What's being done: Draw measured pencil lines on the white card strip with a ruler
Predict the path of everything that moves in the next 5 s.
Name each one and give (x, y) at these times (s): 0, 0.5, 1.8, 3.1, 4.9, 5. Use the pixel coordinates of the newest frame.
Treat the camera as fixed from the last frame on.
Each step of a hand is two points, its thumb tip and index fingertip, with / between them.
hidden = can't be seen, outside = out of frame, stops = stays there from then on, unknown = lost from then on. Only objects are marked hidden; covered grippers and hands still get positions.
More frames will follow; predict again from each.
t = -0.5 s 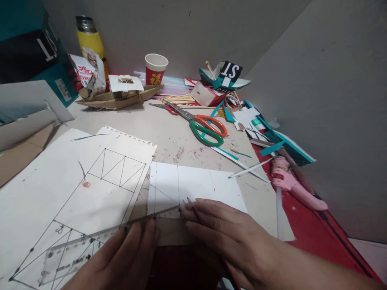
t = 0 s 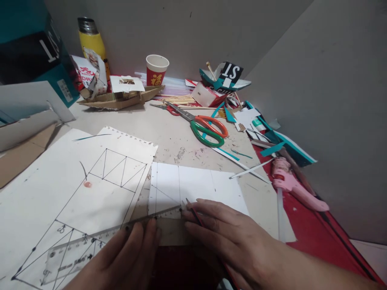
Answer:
clear plastic ruler: (121, 235) (122, 237) (122, 235) (122, 235) hidden (118, 244)
red pencil: (209, 240) (250, 222) (202, 198) (223, 190) (271, 237) (272, 237)
right hand: (210, 245)/(185, 230) (188, 215)/(174, 225) (163, 205)/(159, 220) (181, 198)/(182, 215) (219, 215)/(199, 209) (218, 211)/(198, 204)

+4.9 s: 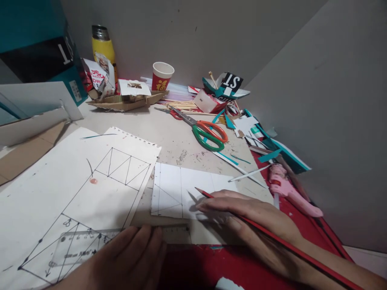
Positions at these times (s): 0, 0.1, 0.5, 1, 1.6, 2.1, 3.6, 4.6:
clear plastic ruler: hidden (121, 240) (123, 242) (119, 252) (113, 265) (128, 289) (220, 132) (202, 143)
red pencil: (269, 234) (270, 234) (220, 203) (212, 195) (241, 190) (229, 186) (361, 195) (316, 185)
white card strip: (197, 192) (197, 192) (196, 194) (195, 192) (208, 200) (203, 212) (212, 230) (221, 228)
right hand: (220, 214)/(202, 207) (219, 210)/(201, 203) (203, 218)/(201, 174) (199, 220)/(197, 169) (218, 188)/(208, 169) (211, 184)/(200, 164) (280, 173)/(257, 169) (252, 172)/(242, 169)

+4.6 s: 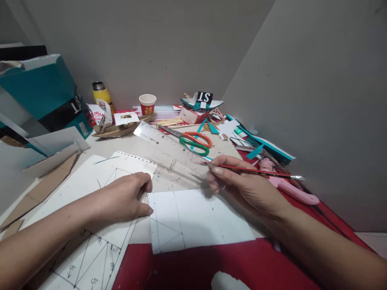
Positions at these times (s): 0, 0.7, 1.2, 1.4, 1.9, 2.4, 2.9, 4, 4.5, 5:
clear plastic ruler: (177, 154) (191, 134) (183, 144) (181, 145) (179, 153) (177, 164) (186, 163) (202, 188) (214, 196) (211, 194)
red pencil: (254, 172) (273, 164) (260, 163) (255, 159) (250, 159) (242, 161) (250, 148) (244, 150) stops
white card strip: (198, 218) (179, 209) (156, 226) (158, 223) (157, 216) (159, 211) (159, 216) (157, 218) (155, 209) (157, 207)
left hand: (149, 210)/(146, 196) (146, 178)/(147, 177) (147, 171)/(145, 172) (146, 183)/(151, 169) (143, 172)/(145, 159) (143, 169)/(144, 156) (145, 171)/(148, 159) (125, 147)/(126, 144) (179, 255)/(185, 264) (177, 263)/(181, 223)
right hand: (210, 170)/(211, 169) (228, 158)/(226, 157) (223, 160)/(218, 159) (223, 157)/(218, 155) (215, 161)/(215, 158) (208, 166)/(210, 160) (215, 155)/(220, 151) (211, 151)/(215, 156) (211, 150)/(222, 163) (211, 149)/(221, 164)

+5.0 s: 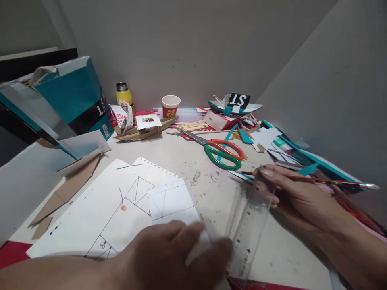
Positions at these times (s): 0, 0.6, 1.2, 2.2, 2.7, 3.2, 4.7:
clear plastic ruler: (251, 223) (252, 223) (240, 202) (241, 200) (242, 200) (242, 202) (243, 195)
red pencil: (308, 180) (310, 179) (314, 178) (314, 178) (313, 178) (318, 177) (322, 177)
white card strip: (178, 222) (182, 227) (189, 238) (200, 254) (207, 253) (207, 260) hidden
left hand: outside/(210, 252) outside/(227, 278) outside/(209, 238) (186, 247)/(167, 247) (203, 274)/(212, 254) outside/(207, 245) unknown
right hand: (256, 169)/(266, 187) (257, 170)/(265, 185) (265, 169)/(270, 179) (269, 169)/(267, 174) (267, 169)/(269, 175) (273, 167)/(276, 176) (273, 165)/(286, 176)

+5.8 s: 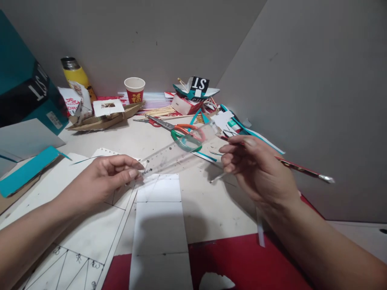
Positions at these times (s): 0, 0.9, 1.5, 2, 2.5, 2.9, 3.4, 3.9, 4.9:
clear plastic ruler: (179, 151) (181, 182) (172, 190) (173, 197) (175, 206) (180, 181) (194, 176) (162, 157) (159, 159)
red pencil: (279, 160) (252, 174) (240, 203) (229, 198) (248, 186) (268, 164) (242, 175) (232, 198) (230, 197)
left hand: (146, 174)/(144, 172) (145, 183)/(147, 180) (133, 184)/(138, 177) (147, 195)/(145, 200) (152, 201)/(152, 210) (161, 187)/(156, 187) (195, 209)/(179, 199) (181, 181)/(162, 179) (174, 182)/(165, 179)
right hand: (236, 138)/(230, 140) (211, 158)/(204, 154) (202, 183)/(192, 183) (195, 188)/(188, 191) (202, 176)/(196, 172) (226, 150)/(217, 143) (200, 168)/(191, 167) (186, 193)/(180, 187) (186, 192)/(181, 187)

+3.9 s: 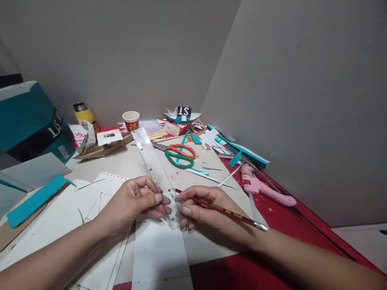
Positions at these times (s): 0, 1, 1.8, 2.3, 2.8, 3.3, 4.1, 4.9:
clear plastic ruler: (156, 176) (154, 178) (155, 186) (157, 190) (168, 181) (183, 192) (184, 203) (186, 207)
red pencil: (219, 209) (218, 208) (216, 208) (216, 211) (236, 188) (244, 176) (226, 208) (224, 211)
left hand: (171, 195)/(158, 196) (167, 197)/(161, 196) (163, 190)/(162, 188) (170, 202)/(168, 197) (144, 167)/(147, 166) (157, 195)/(157, 191) (163, 201)/(163, 203) (165, 204)/(166, 205)
right hand: (178, 207)/(175, 204) (178, 206)/(176, 203) (177, 214)/(177, 210) (178, 217)/(177, 212) (197, 181)/(191, 182) (208, 175)/(204, 173) (201, 203)/(193, 198) (200, 204)/(193, 207)

